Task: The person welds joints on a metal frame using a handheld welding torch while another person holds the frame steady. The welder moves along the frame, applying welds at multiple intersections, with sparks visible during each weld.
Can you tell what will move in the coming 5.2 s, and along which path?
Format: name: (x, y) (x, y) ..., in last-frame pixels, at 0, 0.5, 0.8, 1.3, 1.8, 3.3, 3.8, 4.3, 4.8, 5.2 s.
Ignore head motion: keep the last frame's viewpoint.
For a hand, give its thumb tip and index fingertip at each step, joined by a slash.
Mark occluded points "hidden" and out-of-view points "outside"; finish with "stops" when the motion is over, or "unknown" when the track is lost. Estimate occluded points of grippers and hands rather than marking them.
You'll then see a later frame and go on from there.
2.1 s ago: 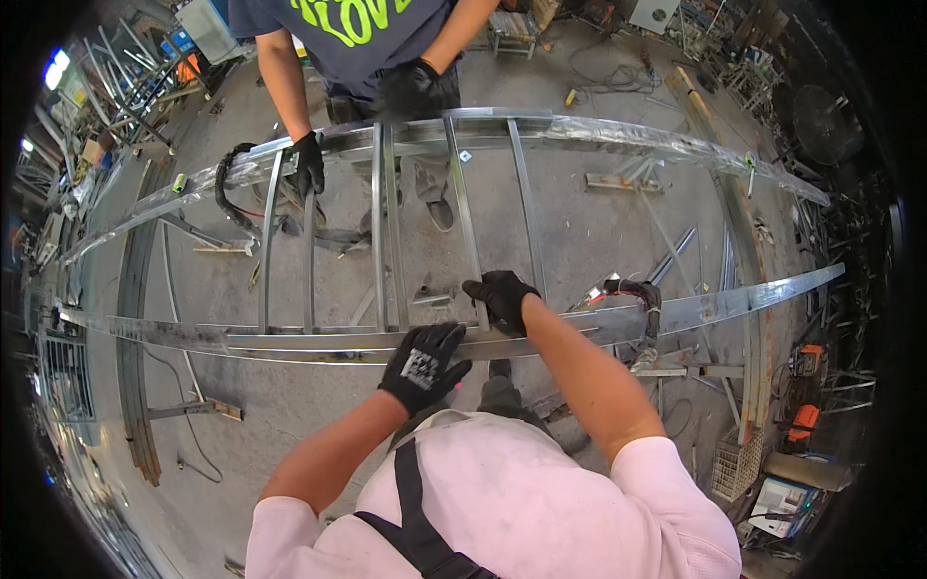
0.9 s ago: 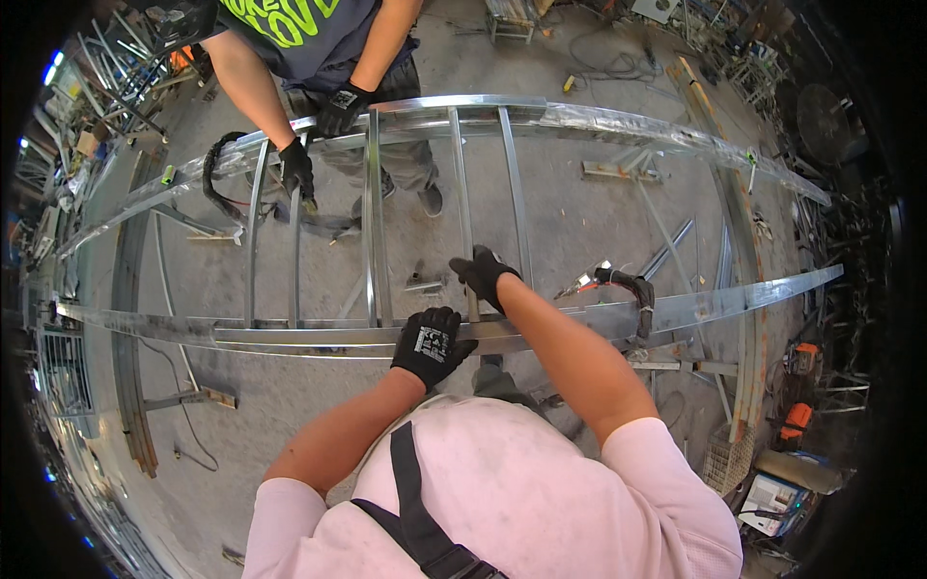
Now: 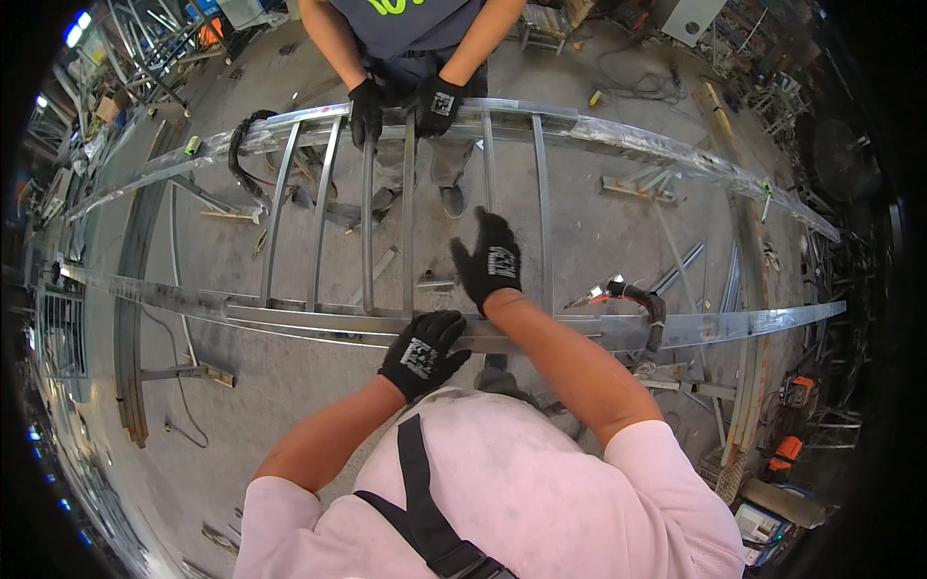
silver handheld welding torch: (605, 289) (605, 289) (605, 289) (605, 289) (611, 284) (273, 389) (314, 280) (308, 249) (302, 241) (322, 238)
left hand: (464, 355)/(461, 323) (400, 320)/(391, 300) (418, 298)/(405, 278) (404, 311)/(387, 285) (400, 363)/(376, 339) (477, 439)/(498, 423) (334, 302)/(314, 281) (341, 279)/(331, 274) (342, 279)/(332, 278) (319, 278)/(329, 279)
right hand: (457, 246)/(480, 214) (448, 329)/(454, 303) (475, 338)/(481, 312) (655, 273)/(668, 270) (624, 284)/(625, 294) (380, 379)/(385, 366) (397, 290)/(399, 281) (397, 277)/(407, 272) (400, 271)/(409, 282) (414, 281)/(423, 290)

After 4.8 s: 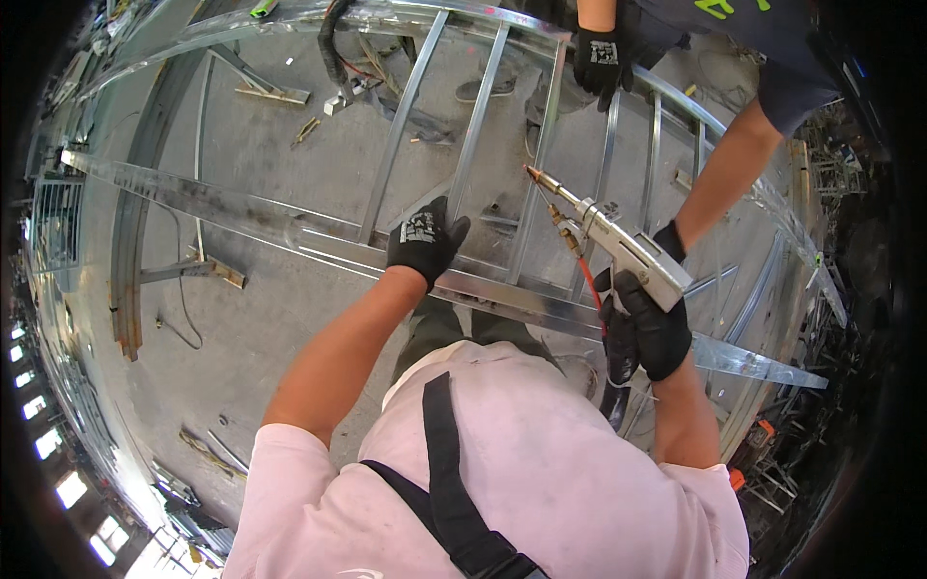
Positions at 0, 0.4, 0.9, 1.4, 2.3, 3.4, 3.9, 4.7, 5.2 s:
silver handheld welding torch: (626, 249) (622, 248) (615, 241) (612, 236) (614, 240) (621, 240) (586, 235) (610, 219) (604, 230)
square steel crossbar tube: (477, 123) (472, 140) (495, 156) (519, 165) (526, 164) (508, 163) (500, 163) (493, 161) (486, 164)
left hand: (467, 220)/(444, 211) (444, 214)/(444, 213) (467, 232)/(468, 218) (501, 248)/(496, 239) (503, 242)/(500, 227) (485, 239)/(484, 227) (478, 238)/(478, 224) (469, 239)/(463, 216) (420, 254)/(415, 221)
right hand: (625, 273)/(610, 277) (619, 280)/(610, 284) (618, 273)/(608, 275) (613, 270)/(607, 276) (607, 273)/(604, 263) (615, 286)/(610, 270) (584, 273)/(579, 257) (622, 264)/(616, 252) (628, 271)/(621, 255)

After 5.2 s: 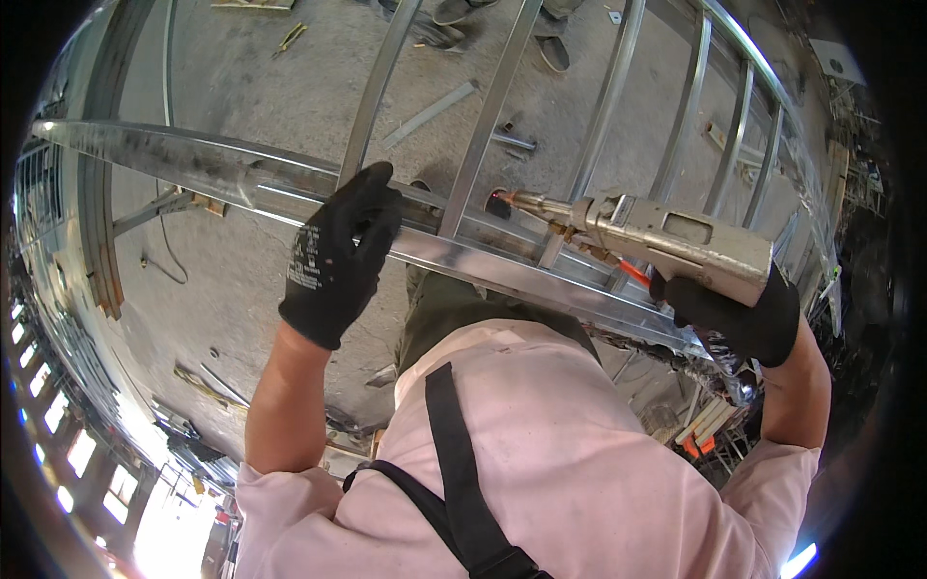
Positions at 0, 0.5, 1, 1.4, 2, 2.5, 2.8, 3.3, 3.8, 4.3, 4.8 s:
silver handheld welding torch: (659, 239) (638, 225) (610, 225) (618, 241) (592, 221) (616, 214) (625, 224) (606, 228) (612, 216) (617, 191) (618, 193)
square steel crossbar tube: (494, 98) (494, 98) (491, 88) (491, 87) (487, 85) (488, 86) (491, 88) (491, 91) (482, 98) (489, 82) (495, 62)
left hand: (391, 217)/(386, 169) (401, 215)/(393, 166) (498, 142)/(461, 109) (488, 134)/(458, 106) (486, 136)/(458, 104) (485, 136)/(456, 105) (490, 137)/(459, 110) (489, 136)/(458, 116) (475, 153)/(446, 131) (468, 187)/(449, 160) (468, 187)/(450, 168)
right hand: (673, 295)/(664, 259) (652, 277)/(636, 240) (611, 275)/(604, 243) (631, 288)/(613, 247) (606, 270)/(592, 235) (632, 263)/(621, 234) (637, 272)/(626, 243) (616, 278)/(604, 247) (618, 265)/(608, 234) (617, 239)/(612, 214) (615, 235)/(610, 210)

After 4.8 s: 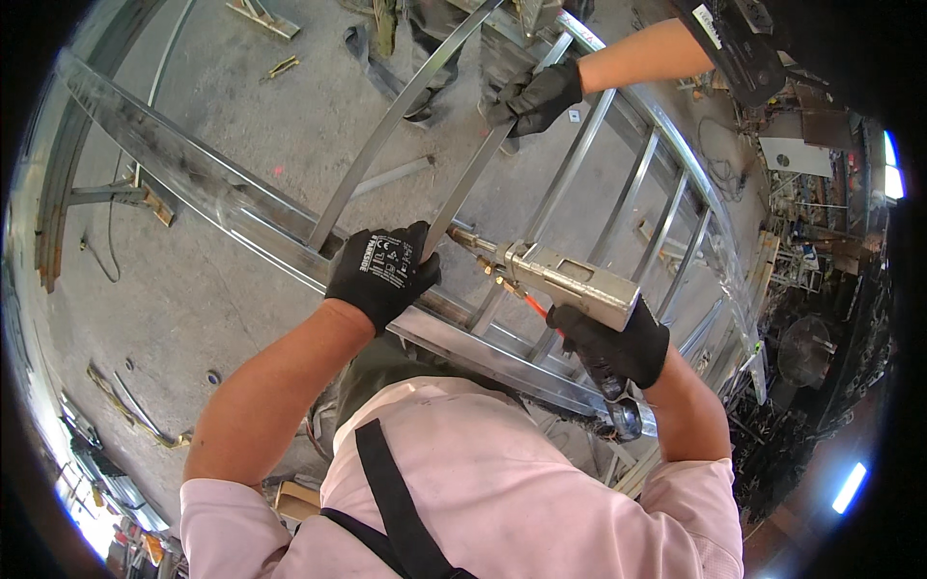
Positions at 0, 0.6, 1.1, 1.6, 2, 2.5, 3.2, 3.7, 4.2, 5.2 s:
silver handheld welding torch: (562, 281) (577, 279) (581, 304) (575, 316) (546, 306) (537, 302) (608, 278) (607, 275) (606, 278) (602, 288)
square steel crossbar tube: (484, 156) (473, 170) (462, 186) (462, 186) (462, 186) (469, 175) (465, 181) (468, 177) (468, 176) (471, 167)
left hand: (431, 259)/(417, 238) (431, 268)/(412, 232) (376, 353)/(377, 328) (370, 335)/(371, 313) (402, 242)/(394, 212) (463, 218)/(434, 192) (436, 252)/(417, 219) (432, 252)/(416, 228) (429, 252)/(415, 232) (426, 245)/(409, 236)
right hand: (557, 314)/(552, 294) (578, 316)/(572, 298) (585, 340)/(579, 320) (583, 359)/(573, 329) (555, 349)/(542, 320) (548, 340)/(533, 314) (618, 314)/(605, 302) (615, 313)/(602, 298) (615, 314)/(601, 298) (611, 323)/(600, 302)

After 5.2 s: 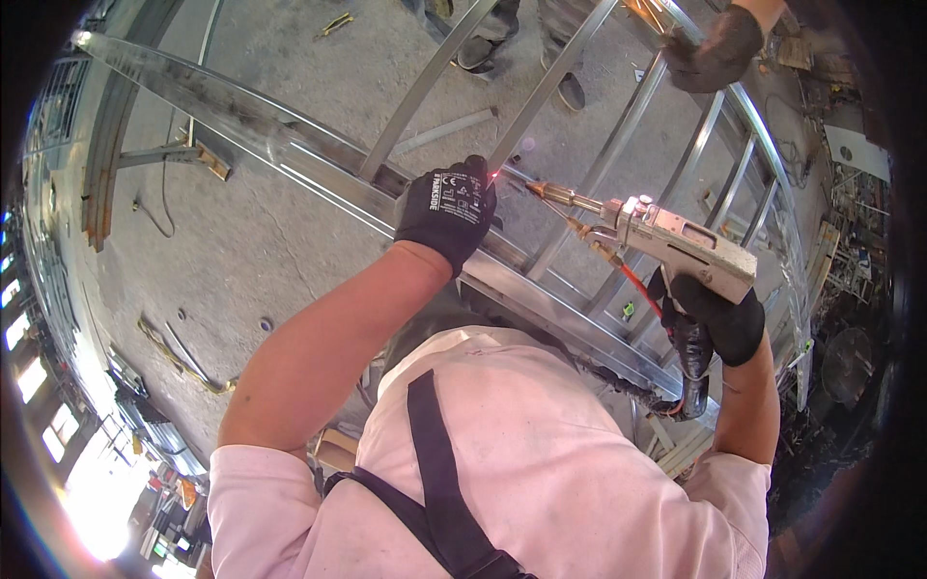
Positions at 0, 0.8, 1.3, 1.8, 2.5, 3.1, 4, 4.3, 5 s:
silver handheld welding torch: (671, 242) (668, 243) (621, 249) (595, 244) (595, 244) (597, 247) (600, 249) (601, 249) (669, 267)
left hand: (488, 186)/(471, 176) (415, 242)/(437, 218) (390, 234)/(392, 207) (364, 233)/(361, 203) (358, 235)/(358, 203) (356, 237)/(358, 203) (356, 235)/(357, 201) stops
right hand: (678, 280)/(667, 258) (671, 283)/(657, 258) (629, 291)/(611, 259) (603, 286)/(586, 258) (602, 288)/(589, 262) (605, 289)/(590, 261) (609, 293)/(593, 264) (612, 294)/(591, 259) (669, 305)/(656, 272)

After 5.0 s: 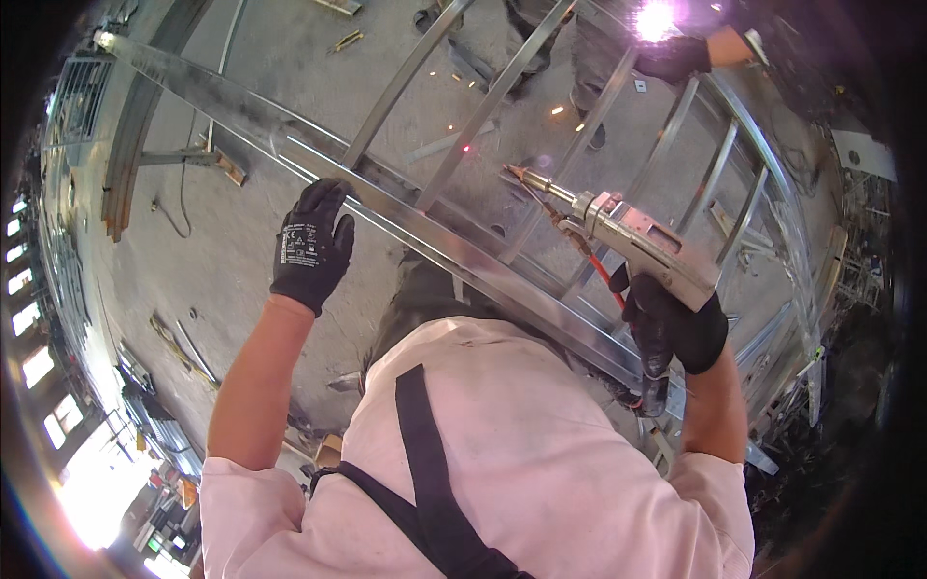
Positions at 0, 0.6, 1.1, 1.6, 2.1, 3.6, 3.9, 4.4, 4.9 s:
silver handheld welding torch: (637, 243) (699, 353) (704, 339) (706, 336) (672, 313) (673, 298) stops
square steel crossbar tube: (582, 142) (578, 140) (580, 111) (563, 124) (561, 144) (561, 147) (559, 145) (555, 148) (553, 150)
left hand: (345, 218)/(343, 187) (516, 242)/(506, 195) (511, 221)/(491, 184) (519, 198)/(499, 180) (552, 193)/(528, 165) (508, 232)/(503, 193) (506, 234)/(501, 202) (526, 217)/(517, 183) (530, 216)/(527, 187)
right hand: (638, 280)/(626, 251) (679, 377)/(679, 360) (684, 365)/(684, 349) (690, 363)/(688, 348) (666, 352)/(662, 327) (661, 332)/(662, 312) stops

